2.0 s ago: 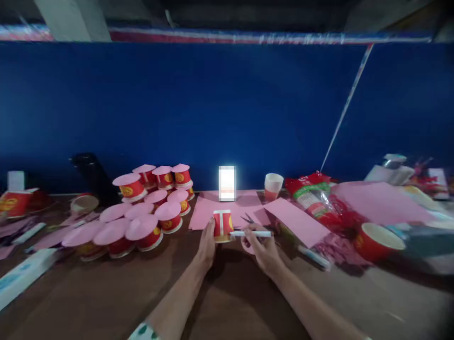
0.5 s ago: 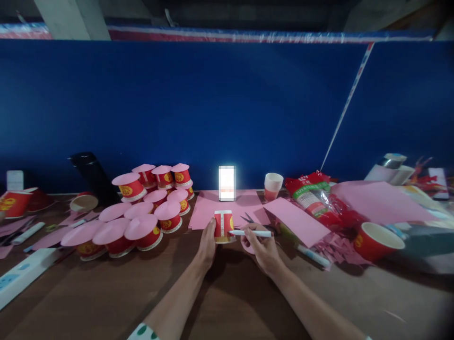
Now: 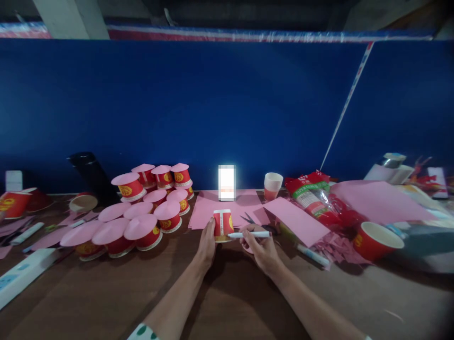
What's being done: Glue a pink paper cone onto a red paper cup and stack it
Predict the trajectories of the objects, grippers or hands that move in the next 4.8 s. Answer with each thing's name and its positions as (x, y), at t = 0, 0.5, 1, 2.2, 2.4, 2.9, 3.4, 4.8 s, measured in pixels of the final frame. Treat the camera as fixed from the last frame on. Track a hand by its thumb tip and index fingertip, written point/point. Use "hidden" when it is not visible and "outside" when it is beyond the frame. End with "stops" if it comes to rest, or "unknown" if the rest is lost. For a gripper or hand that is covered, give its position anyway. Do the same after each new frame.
left hand: (214, 217)/(222, 226) (216, 219)/(221, 226) (216, 218)/(222, 225) (215, 219)/(224, 221) stops
right hand: (244, 230)/(242, 235) (244, 231)/(241, 235) (243, 232)/(241, 236) (246, 225)/(249, 243) (246, 224)/(247, 242) (244, 224)/(247, 242) (243, 225)/(246, 240) (246, 223)/(240, 241)

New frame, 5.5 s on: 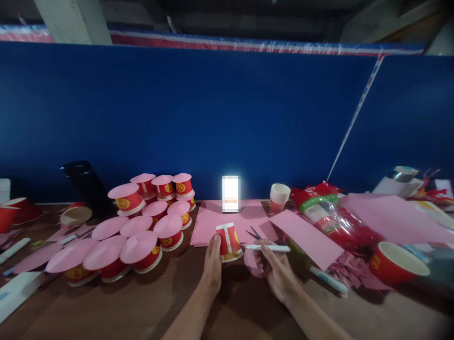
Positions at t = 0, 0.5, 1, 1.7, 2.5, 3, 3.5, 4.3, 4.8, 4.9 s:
white marker pen: (267, 247) (265, 255) (264, 261) stops
right hand: (262, 246)/(258, 245) (258, 253)/(254, 253) (255, 258)/(250, 256) (255, 255)/(249, 254) (255, 253)/(251, 254) (255, 255)/(250, 256) stops

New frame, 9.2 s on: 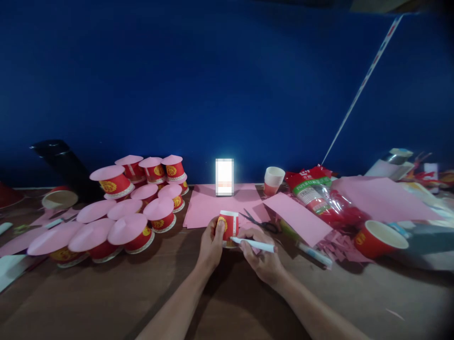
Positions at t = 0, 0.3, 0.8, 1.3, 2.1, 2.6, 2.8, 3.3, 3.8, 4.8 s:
left hand: (224, 221)/(227, 220) (223, 221)/(226, 220) (223, 221)/(227, 220) (223, 221)/(226, 220) (223, 221)/(226, 220) (223, 221)/(226, 219) (224, 221)/(227, 220) (223, 220)/(225, 218) (223, 220)/(225, 218) (214, 217)/(216, 214)

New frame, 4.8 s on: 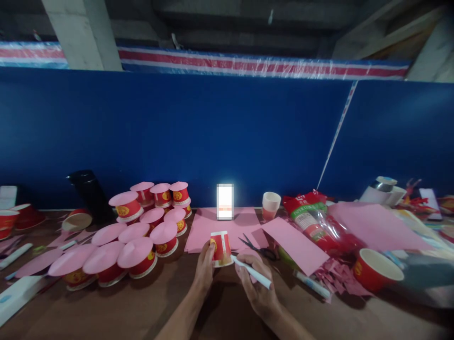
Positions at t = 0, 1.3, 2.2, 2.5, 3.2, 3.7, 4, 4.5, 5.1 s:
white marker pen: (252, 271) (247, 263) (237, 264) (239, 261) (236, 264) (249, 273) (250, 274) (245, 261) (237, 264)
left hand: (214, 242)/(216, 239) (210, 243)/(213, 241) (212, 248)/(219, 247) (214, 249)/(221, 248) (206, 248)/(214, 246) (209, 250)/(215, 245) (210, 249)/(216, 246) stops
right hand: (242, 268)/(238, 261) (242, 261)/(239, 246) (236, 272)/(232, 249) (235, 271)/(235, 247) (231, 277)/(232, 249) (243, 269)/(240, 255) (247, 268)/(243, 254) (244, 270)/(243, 248) (240, 273)/(237, 255)

